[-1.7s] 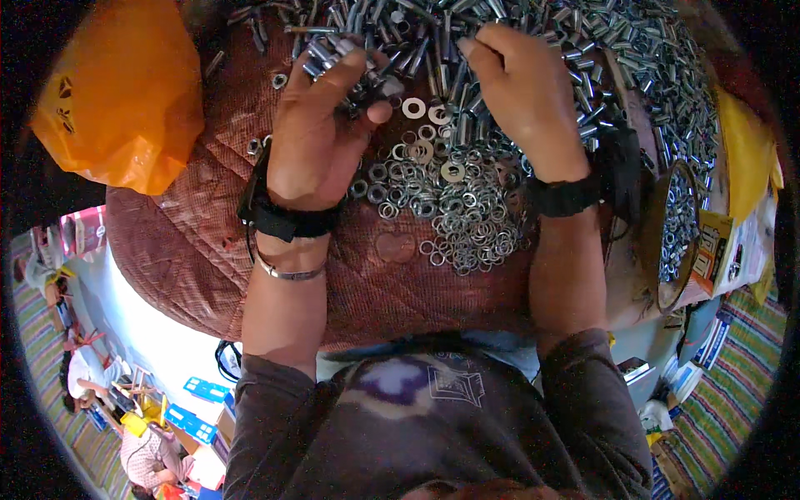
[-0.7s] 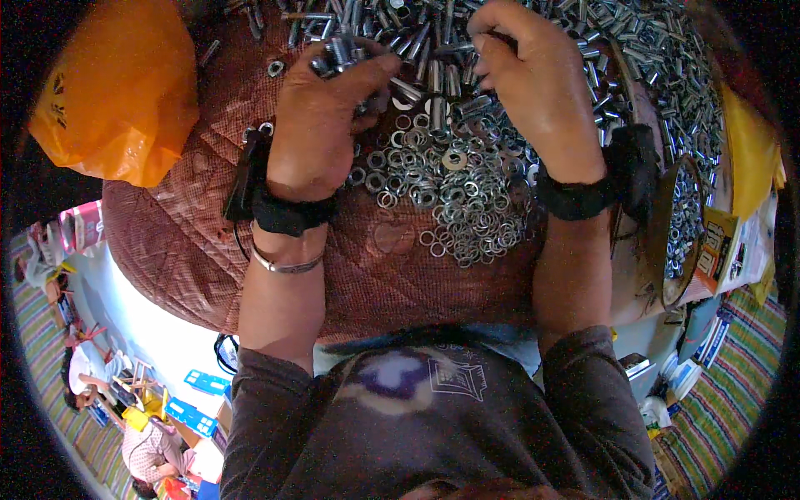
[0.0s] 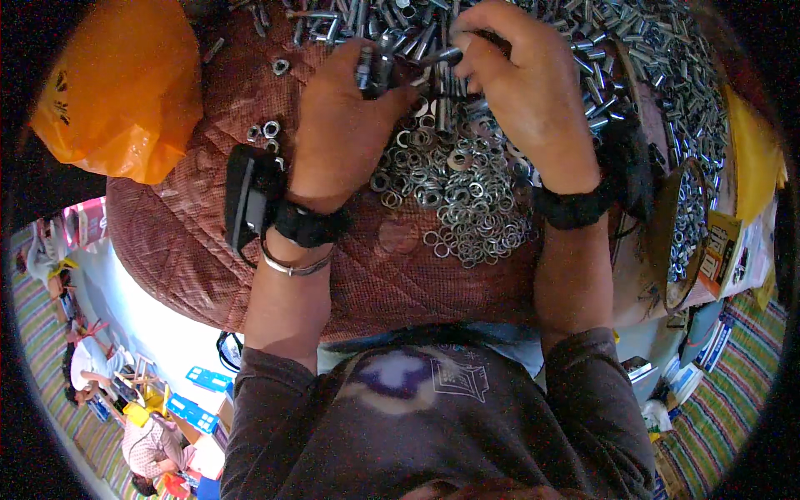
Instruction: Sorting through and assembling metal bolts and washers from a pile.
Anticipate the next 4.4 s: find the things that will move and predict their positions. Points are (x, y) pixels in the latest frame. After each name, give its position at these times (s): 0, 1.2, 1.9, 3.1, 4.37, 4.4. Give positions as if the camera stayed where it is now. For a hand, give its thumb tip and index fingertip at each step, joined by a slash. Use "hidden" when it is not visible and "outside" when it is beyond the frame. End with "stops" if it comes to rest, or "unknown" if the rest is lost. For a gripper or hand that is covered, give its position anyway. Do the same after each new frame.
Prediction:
bunch of steel bolts: (374, 69) (366, 279) (384, 329) (412, 317) (412, 304) (412, 304)
steel hex bolt: (440, 56) (492, 249) (473, 318) (451, 321) (446, 293) (448, 293)
left hand: (409, 88)/(390, 63) (401, 284)/(398, 267) (435, 337)/(424, 321) (443, 321)/(443, 313) (447, 310)/(432, 302) (449, 311)/(433, 303)
right hand: (477, 40)/(477, 41) (548, 261)/(539, 239) (520, 319)/(511, 307) (454, 329)/(460, 325) (502, 246)/(513, 230) (500, 244)/(510, 227)

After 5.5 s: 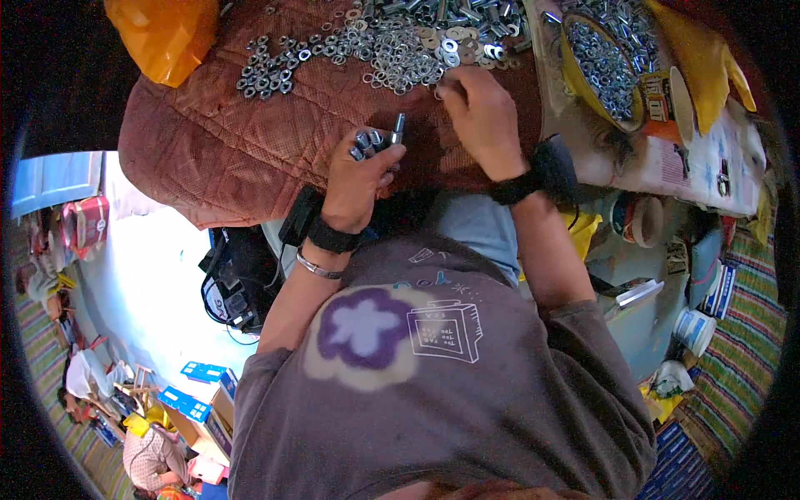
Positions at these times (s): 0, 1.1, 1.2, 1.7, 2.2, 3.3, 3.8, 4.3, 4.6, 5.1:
bunch of steel bolts: (369, 142) (379, 146) (380, 147) (386, 150) (374, 145) (330, 148) (326, 149) (326, 149) (324, 152) (340, 155)
steel hex bolt: (398, 129) (411, 133) (413, 135) (418, 142) (406, 133) (357, 130) (352, 130) (351, 129) (350, 131) (366, 143)
flat steel washer: (440, 91) (433, 106) (431, 114) (418, 141) (405, 136) (358, 132) (352, 134) (351, 133) (350, 135) (365, 145)
steel hex nut: hidden hidden hidden hidden hidden (359, 53) (345, 76) (345, 78) (354, 90) (364, 136)
left hand: (402, 148)/(386, 145) (412, 155)/(398, 147) (413, 155)/(399, 145) (420, 162)/(404, 153) (408, 152)/(392, 145) (361, 147)/(345, 147) (357, 147)/(343, 148) (356, 146)/(342, 145) (355, 150)/(341, 147) (370, 158)/(353, 152)
right hand: (449, 90)/(456, 81) (445, 110)/(429, 101) (444, 114)/(428, 105) (422, 146)/(418, 130) (440, 90)/(445, 78) (361, 59)/(360, 43) (356, 73)/(350, 55) (350, 82)/(346, 66) (357, 87)/(357, 72) (363, 132)/(367, 123)

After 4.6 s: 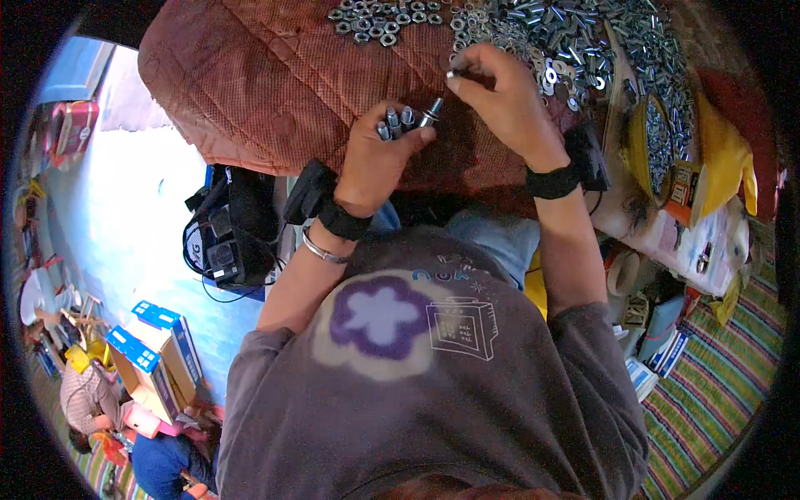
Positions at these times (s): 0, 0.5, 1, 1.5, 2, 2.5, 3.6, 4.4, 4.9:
bunch of steel bolts: (395, 122) (411, 132) (417, 139) (400, 129) (435, 165) (426, 161) (429, 152) (421, 146) (423, 149)
steel hex bolt: (431, 112) (444, 130) (449, 139) (437, 123) hidden hidden hidden hidden hidden
steel hex bolt: hidden hidden hidden hidden (459, 165) (454, 159) (457, 152) (455, 138) (456, 142)
flat steel washer: (430, 116) (441, 131) (447, 140) (435, 126) hidden hidden hidden hidden hidden
steel hex nut: (451, 74) (452, 124) (458, 138) (442, 114) hidden hidden hidden hidden hidden
flat steel washer: hidden hidden hidden hidden hidden (543, 72) (467, 146) (454, 141) (453, 146)
left hand: (431, 133)/(415, 124) (442, 146)/(426, 134) (447, 155)/(436, 141) (436, 145)/(421, 135) (450, 176)/(440, 163) (456, 174)/(450, 166) (460, 159)/(456, 153) (453, 155)/(449, 147) (452, 159)/(448, 151)
right hand: (457, 73)/(462, 58) (456, 121)/(457, 112) (463, 126)/(464, 127) (514, 203)/(482, 153) (513, 147)/(507, 135) (543, 83)/(552, 74) (477, 159)/(476, 147) (505, 100)/(508, 90) (477, 140)/(470, 126)

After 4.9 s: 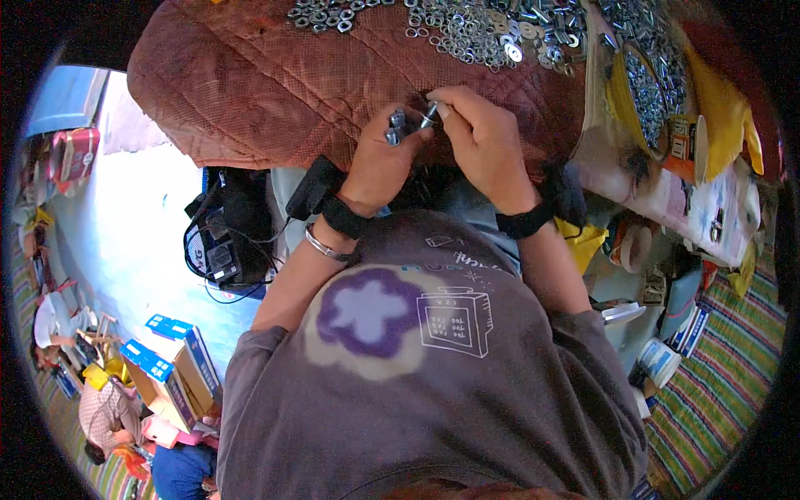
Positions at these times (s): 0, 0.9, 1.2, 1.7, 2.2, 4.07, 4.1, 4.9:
bunch of steel bolts: (396, 126) (375, 117) (353, 114) (351, 113) (373, 121) (396, 130) (394, 129) (399, 137)
steel hex bolt: (429, 115) (404, 103) (386, 93) (386, 92) (404, 111) (435, 120) (433, 121) (439, 130)
flat steel washer: (426, 120) (403, 105) (385, 96) (384, 96) (403, 114) (434, 123) (432, 124) (437, 132)
steel hex nut: hidden hidden (360, 24) (394, 62) (408, 102) (441, 111) (440, 114) (446, 122)
left hand: (427, 133)/(421, 125) (403, 118)/(393, 111) (385, 112)/(375, 103) (388, 112)/(377, 104) (405, 127)/(392, 112) (431, 140)/(420, 132) (431, 140)/(420, 131) (433, 146)/(426, 137)
right hand: (445, 107)/(437, 95) (404, 85)/(409, 86) (360, 32)/(374, 27) (400, 66)/(399, 57) (415, 96)/(426, 89) (458, 101)/(444, 80) (450, 110)/(441, 82) (455, 130)/(447, 111)

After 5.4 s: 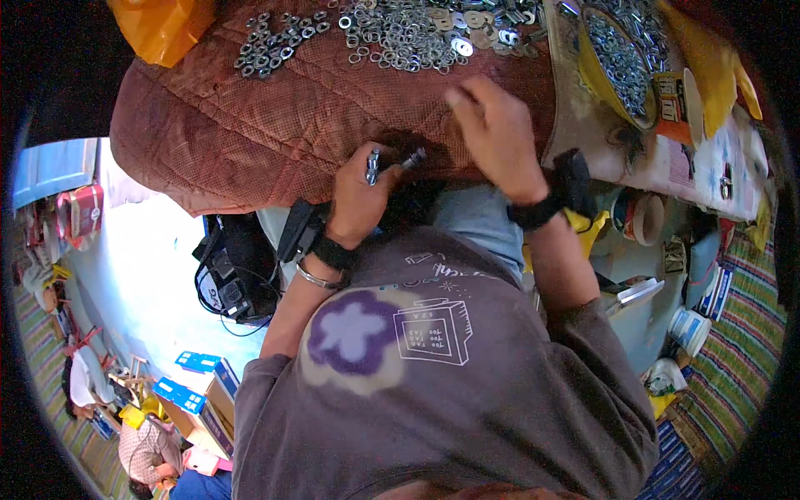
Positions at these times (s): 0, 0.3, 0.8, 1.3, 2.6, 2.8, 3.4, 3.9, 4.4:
bunch of steel bolts: (372, 166) (371, 160) (379, 150) (392, 169) (366, 151) (364, 149) (353, 150) (316, 153) (324, 150)
steel hex bolt: hidden hidden hidden hidden (400, 132) (399, 131) (384, 131) (342, 126) (352, 125)
flat steel washer: (461, 46) (466, 48) (413, 118) (396, 153) (398, 136) (398, 134) (379, 135) (335, 130) (344, 130)
steel hex nut: hidden hidden hidden hidden hidden hidden hidden (303, 52) (349, 110)
left hand: (395, 168)/(387, 157) (399, 164)/(399, 145) (404, 157)/(403, 131) (412, 174)/(414, 138) (399, 151)/(399, 144) (399, 148)/(397, 141) (385, 147)/(377, 138) (346, 141)/(343, 138) (357, 144)/(352, 138)
right hand: (452, 98)/(462, 96) (468, 54)/(471, 39) (422, 113)/(431, 100) (412, 159)/(409, 139) (458, 69)/(465, 62) (421, 107)/(422, 103) (385, 123)/(381, 114) (308, 59)/(307, 43) (356, 116)/(345, 106)

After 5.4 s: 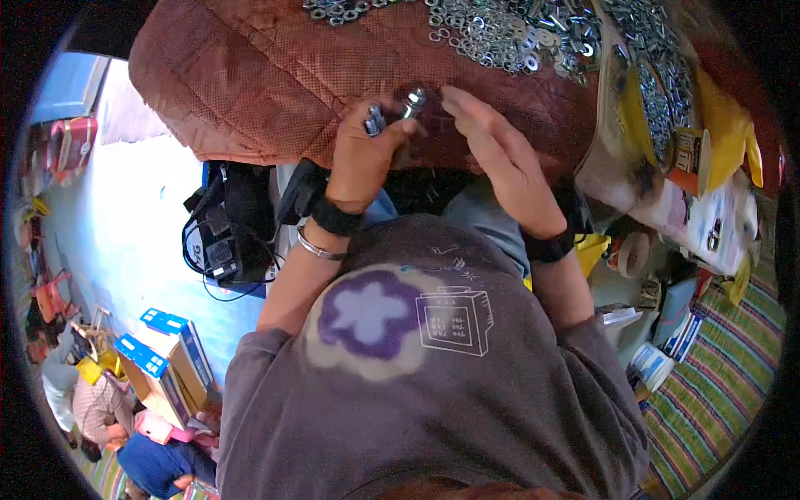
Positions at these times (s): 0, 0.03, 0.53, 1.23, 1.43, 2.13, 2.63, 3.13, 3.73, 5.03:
bunch of steel bolts: (374, 120) (379, 121) (409, 137) (425, 136) (426, 140) (423, 144) (421, 138) (411, 131) (382, 123) (399, 127)
steel hex bolt: hidden hidden hidden hidden hidden (449, 137) (460, 127) (446, 123) (414, 106) (426, 120)
flat steel washer: hidden hidden (529, 62) (465, 110) (437, 128) (451, 135) (459, 131) (445, 127) (412, 110) (423, 122)
steel hex nut: hidden hidden hidden hidden hidden hidden hidden hidden (433, 2) (429, 115)
left hand: (409, 121)/(405, 114) (413, 123)/(409, 116) (436, 145)/(436, 134) (452, 147)/(450, 124) (452, 157)/(452, 126) (458, 154)/(451, 126) (457, 144)/(457, 134) (444, 135)/(439, 125) (412, 122)/(410, 115) (426, 132)/(415, 118)
right hand: (465, 148)/(447, 104) (470, 138)/(453, 99) (537, 72)/(538, 56) (470, 114)/(470, 105) (446, 134)/(445, 126) (459, 132)/(460, 124) (523, 82)/(533, 71) (454, 117)/(455, 109) (438, 3)/outside (429, 102)/(446, 104)

